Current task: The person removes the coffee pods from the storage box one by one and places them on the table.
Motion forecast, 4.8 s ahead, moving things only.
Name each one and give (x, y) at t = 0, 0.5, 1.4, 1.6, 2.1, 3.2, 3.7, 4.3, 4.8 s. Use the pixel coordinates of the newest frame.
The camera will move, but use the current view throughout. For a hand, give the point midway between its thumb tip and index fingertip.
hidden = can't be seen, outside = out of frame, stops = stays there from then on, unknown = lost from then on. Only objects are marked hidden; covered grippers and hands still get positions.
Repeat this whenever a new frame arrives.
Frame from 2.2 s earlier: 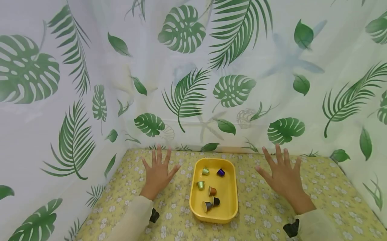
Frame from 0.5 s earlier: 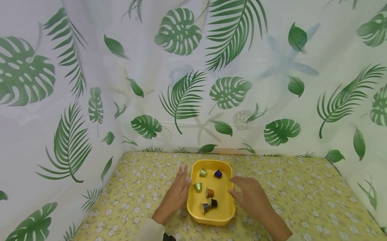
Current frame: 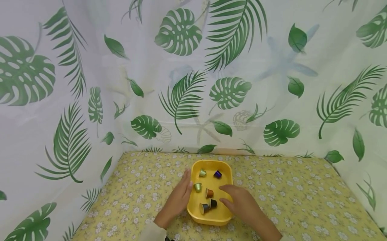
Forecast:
black coffee pod: (213, 204) (213, 204) (213, 203) (214, 204) (213, 204) (213, 200) (214, 199) (216, 195) (219, 190)
right hand: (222, 189) (217, 198) (213, 199) (214, 198) (214, 198) (213, 195) (214, 193) (217, 191) (220, 184)

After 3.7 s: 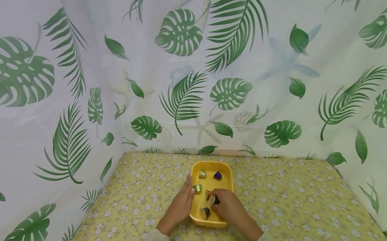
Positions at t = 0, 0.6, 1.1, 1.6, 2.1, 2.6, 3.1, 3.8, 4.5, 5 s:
black coffee pod: (214, 200) (216, 197) (219, 192) (221, 190) (222, 189) (223, 188) (229, 185) (239, 181) (245, 183) (246, 185)
right hand: (214, 195) (217, 192) (221, 186) (222, 184) (223, 183) (225, 182) (231, 178) (240, 175) (245, 176) (246, 178)

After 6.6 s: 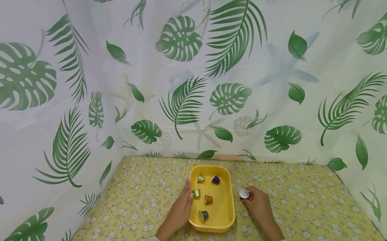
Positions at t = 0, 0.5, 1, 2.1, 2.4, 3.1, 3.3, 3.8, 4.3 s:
right hand: (246, 188) (248, 187) (248, 186) (227, 187) (222, 190) (215, 194) (214, 196) (210, 199) (208, 204)

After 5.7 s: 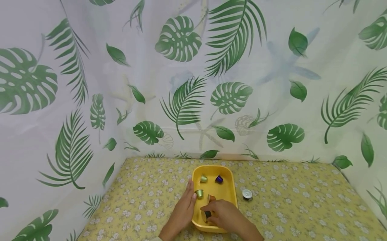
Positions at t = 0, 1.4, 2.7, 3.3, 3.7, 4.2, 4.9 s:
dark gray coffee pod: (207, 215) (207, 215) (216, 211) (222, 208) (230, 206) (238, 205) (250, 201)
right hand: (209, 208) (208, 208) (216, 205) (223, 200) (230, 199) (238, 197) (250, 194)

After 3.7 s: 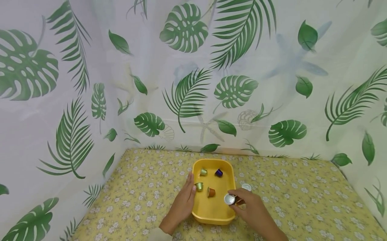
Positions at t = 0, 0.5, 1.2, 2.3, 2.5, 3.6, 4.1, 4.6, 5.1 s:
dark gray coffee pod: (230, 199) (238, 199) (250, 196) (263, 194) (263, 192) (260, 190) stops
right hand: (230, 193) (238, 192) (250, 188) (261, 188) (261, 186) (258, 184) (259, 184) (264, 183) (265, 182)

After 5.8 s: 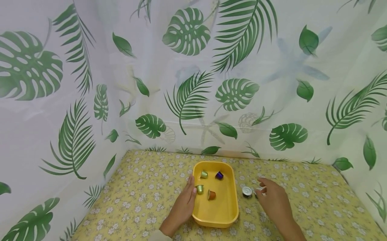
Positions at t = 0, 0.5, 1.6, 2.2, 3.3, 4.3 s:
right hand: (256, 180) (247, 181) (231, 185) (221, 189) (214, 190) (212, 191)

